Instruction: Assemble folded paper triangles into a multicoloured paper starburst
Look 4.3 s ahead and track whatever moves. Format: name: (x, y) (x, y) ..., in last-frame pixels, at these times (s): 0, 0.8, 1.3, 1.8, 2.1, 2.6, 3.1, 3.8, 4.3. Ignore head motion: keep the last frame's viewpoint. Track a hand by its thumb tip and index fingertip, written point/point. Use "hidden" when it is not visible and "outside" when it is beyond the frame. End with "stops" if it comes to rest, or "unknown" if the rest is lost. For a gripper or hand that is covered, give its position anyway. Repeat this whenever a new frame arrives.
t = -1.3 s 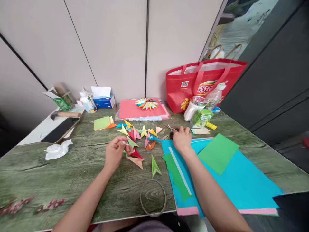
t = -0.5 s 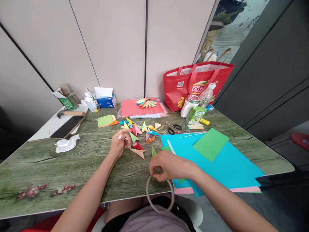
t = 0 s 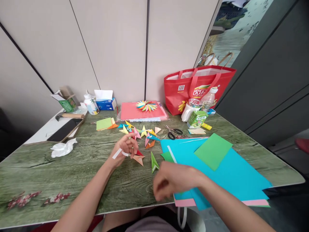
pale green folded paper triangle: hidden (122, 159) (117, 159) (131, 140) (136, 139) (140, 142) (139, 142) (137, 139) (140, 138)
white strip of double-sided tape: (119, 153) (119, 140) hidden hidden hidden hidden hidden (143, 138) (141, 143)
left hand: (127, 150)/(136, 135) (123, 136)/(119, 125) (99, 129)/(97, 130) (123, 137)/(124, 141) (136, 143)/(137, 140) (137, 142)/(140, 140) (139, 145)/(141, 143) (140, 146)/(140, 143) (141, 148)/(139, 145)
right hand: (156, 200)/(157, 202) (144, 132)/(144, 137) (122, 165)/(118, 147) (137, 140)/(142, 132) (140, 141)/(144, 133) (143, 144)/(145, 133) (143, 144)/(145, 133) (147, 134)/(146, 139) (144, 139)/(146, 143)

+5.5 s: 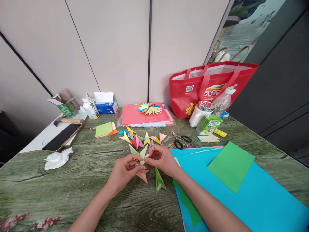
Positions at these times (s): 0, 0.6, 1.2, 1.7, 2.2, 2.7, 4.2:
pale green folded paper triangle: (143, 154) (143, 155) (144, 172) (146, 173) (154, 154) (150, 167) (150, 166)
left hand: (146, 167)/(143, 162) (143, 165)/(141, 163) (135, 165)/(143, 168) (138, 169)/(144, 161) (130, 152)/(127, 151) (138, 158)/(134, 161) (128, 150)/(127, 143)
right hand: (145, 159)/(150, 158) (146, 158)/(146, 155) (144, 164)/(144, 161) (142, 164)/(144, 161) (153, 146)/(153, 146) (144, 158)/(143, 160) (156, 144)/(156, 143)

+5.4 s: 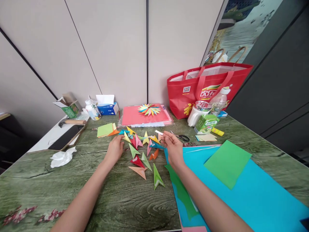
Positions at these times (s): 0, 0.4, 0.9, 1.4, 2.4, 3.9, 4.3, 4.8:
pale yellow folded paper triangle: (146, 138) (146, 138) (146, 138) (148, 138) (151, 151) (142, 145) (145, 146) (146, 147)
white strip of double-sided tape: (159, 133) (158, 132) (160, 131) (160, 132) (153, 136) (146, 151) (145, 154) (145, 155)
left hand: (122, 142)/(125, 137) (129, 139)/(131, 131) (142, 141)/(145, 129) (143, 142)/(149, 136) (147, 155)/(151, 155) (144, 148)/(142, 147) (147, 152)/(145, 151) (149, 153)/(145, 152)
right hand: (165, 136)/(164, 133) (163, 138)/(163, 133) (164, 140)/(166, 132) (163, 139)/(165, 133) (153, 143)/(156, 135) (151, 148)/(151, 136) (150, 150)/(150, 136) (150, 151)/(150, 137)

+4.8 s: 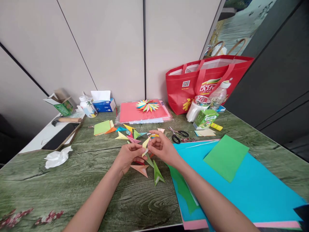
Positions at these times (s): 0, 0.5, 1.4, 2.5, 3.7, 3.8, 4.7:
pale yellow folded paper triangle: (145, 144) (145, 145) (148, 148) (148, 157) (143, 144) (144, 142) (143, 145)
left hand: (148, 150)/(145, 149) (148, 150)/(145, 150) (149, 153)/(149, 151) (141, 157)/(147, 153) (148, 149)/(146, 148) (148, 148)/(147, 147) (145, 145)/(145, 149)
right hand: (149, 148)/(149, 134) (148, 151)/(150, 133) (150, 149)/(149, 137) (149, 149)/(148, 133) (148, 147)/(147, 139) (148, 147)/(148, 139) (148, 149)/(144, 139)

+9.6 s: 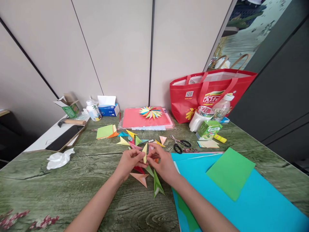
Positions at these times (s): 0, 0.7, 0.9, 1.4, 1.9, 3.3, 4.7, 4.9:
pale yellow folded paper triangle: (145, 153) (146, 152) (142, 149) (141, 147) (134, 141) (138, 146) (140, 148) (142, 148)
bright green folded paper triangle: (157, 186) (157, 186) (157, 186) (157, 186) (157, 186) (153, 149) (146, 157) (146, 154)
left hand: (147, 153)/(145, 158) (147, 154)/(146, 154) (143, 151)/(143, 151) (142, 150)/(141, 149) (135, 143)/(136, 144) (139, 147)/(140, 148) (141, 149)/(142, 149) (142, 150)/(142, 150)
right hand: (149, 159)/(147, 146) (152, 155)/(152, 145) (152, 152)/(152, 144) (151, 153)/(154, 144) (163, 200)/(140, 188) (150, 158)/(147, 145) (148, 157)/(148, 145) (148, 157)/(149, 147)

